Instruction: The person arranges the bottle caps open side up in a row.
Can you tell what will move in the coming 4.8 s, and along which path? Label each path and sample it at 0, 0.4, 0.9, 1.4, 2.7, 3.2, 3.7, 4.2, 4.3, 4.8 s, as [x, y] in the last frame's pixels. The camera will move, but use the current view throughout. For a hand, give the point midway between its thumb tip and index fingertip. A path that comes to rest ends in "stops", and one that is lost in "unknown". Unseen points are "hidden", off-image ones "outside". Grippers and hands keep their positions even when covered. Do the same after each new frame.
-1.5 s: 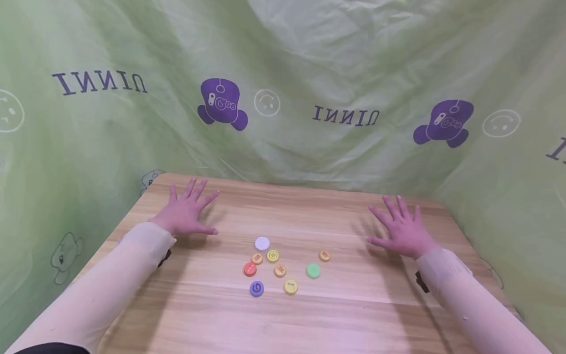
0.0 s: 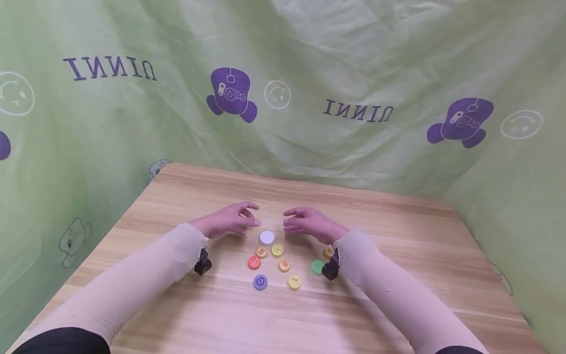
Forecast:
white bottle cap: [267, 237] [267, 237] [268, 236] [267, 236] [267, 212] [265, 210] [263, 208] [263, 213] stops
left hand: [258, 218] [263, 231] [265, 237] [264, 239] [266, 212] [261, 207] stops
right hand: [285, 220] [276, 232] [274, 238] [271, 241] [270, 217] [271, 211] [270, 209] [268, 214] stops

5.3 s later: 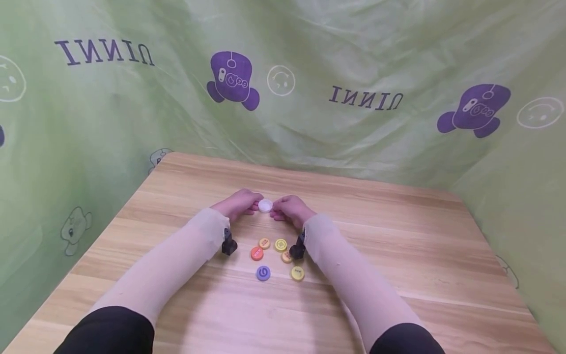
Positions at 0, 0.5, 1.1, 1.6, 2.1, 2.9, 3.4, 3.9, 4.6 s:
yellow bottle cap with round logo: [280, 245] [280, 245] [280, 245] [284, 244] [282, 241] [280, 221] [279, 213] [277, 206] [281, 198]
left hand: [263, 201] [262, 204] [278, 240] [279, 250] [279, 247] [279, 225] [274, 211] [273, 202] [278, 192]
right hand: [272, 209] [277, 215] [287, 243] [288, 249] [285, 247] [283, 229] [282, 216] [282, 207] [285, 200]

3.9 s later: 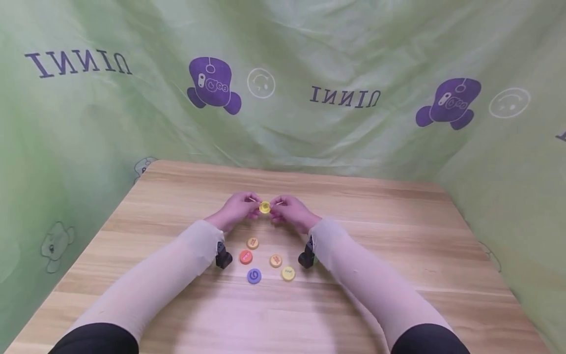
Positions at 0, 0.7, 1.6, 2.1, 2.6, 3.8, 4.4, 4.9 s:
left hand: [260, 204] [264, 194] [269, 202] [268, 201] [266, 204] [305, 231] [313, 239] [317, 246]
right hand: [269, 209] [273, 201] [274, 208] [273, 208] [273, 209] [312, 220] [327, 239] [323, 244]

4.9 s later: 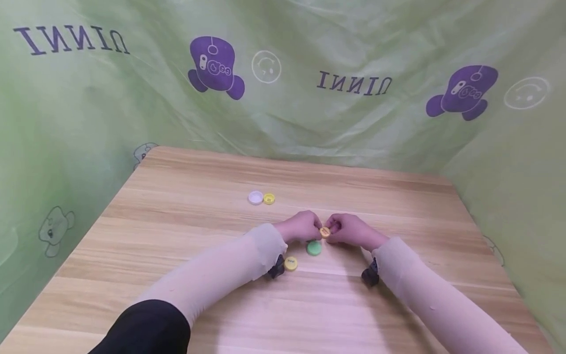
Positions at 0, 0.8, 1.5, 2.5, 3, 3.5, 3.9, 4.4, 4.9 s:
small orange bottle cap: [325, 232] [305, 215] [288, 195] [282, 200] stops
left hand: [321, 239] [303, 213] [284, 191] [278, 195] [277, 195] [273, 187] [272, 191] [291, 222] [307, 241]
right hand: [327, 237] [308, 217] [292, 197] [285, 200] [285, 201] [285, 202] [286, 200] [301, 209] [322, 237]

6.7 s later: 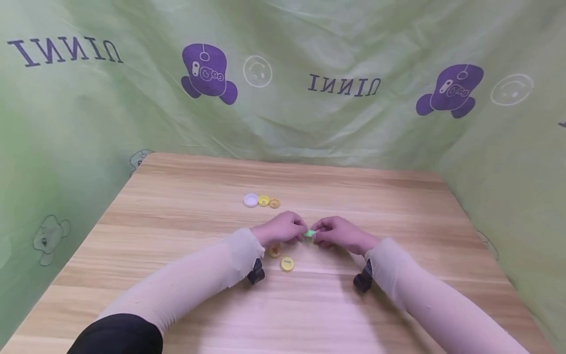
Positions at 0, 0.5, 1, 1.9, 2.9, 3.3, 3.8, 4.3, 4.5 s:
green bottle cap: [310, 233] [297, 204] [291, 193] [289, 200] [288, 203] stops
left hand: [308, 233] [294, 203] [287, 190] [288, 196] unknown
right hand: [313, 237] [301, 207] [296, 192] [295, 201] [296, 203] [295, 202] [293, 203] [293, 206] [284, 214]

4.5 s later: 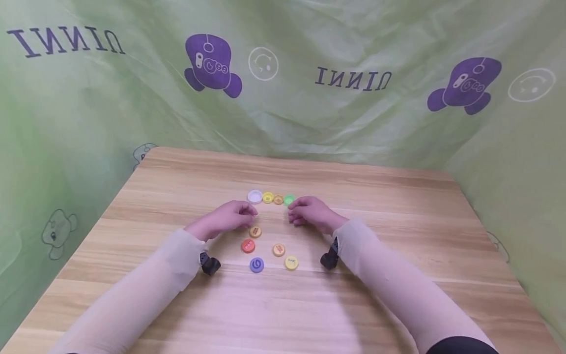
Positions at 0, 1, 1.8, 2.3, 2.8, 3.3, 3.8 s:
small orange bottle cap: [255, 232] [255, 231] [261, 214] [270, 203] [286, 199] [295, 196] [303, 196]
left hand: [255, 219] [250, 234] [261, 214] [268, 199] [282, 196] [293, 191] [302, 190]
right hand: [289, 212] [259, 236] [259, 222] [275, 204] [290, 197] [300, 196] [308, 195]

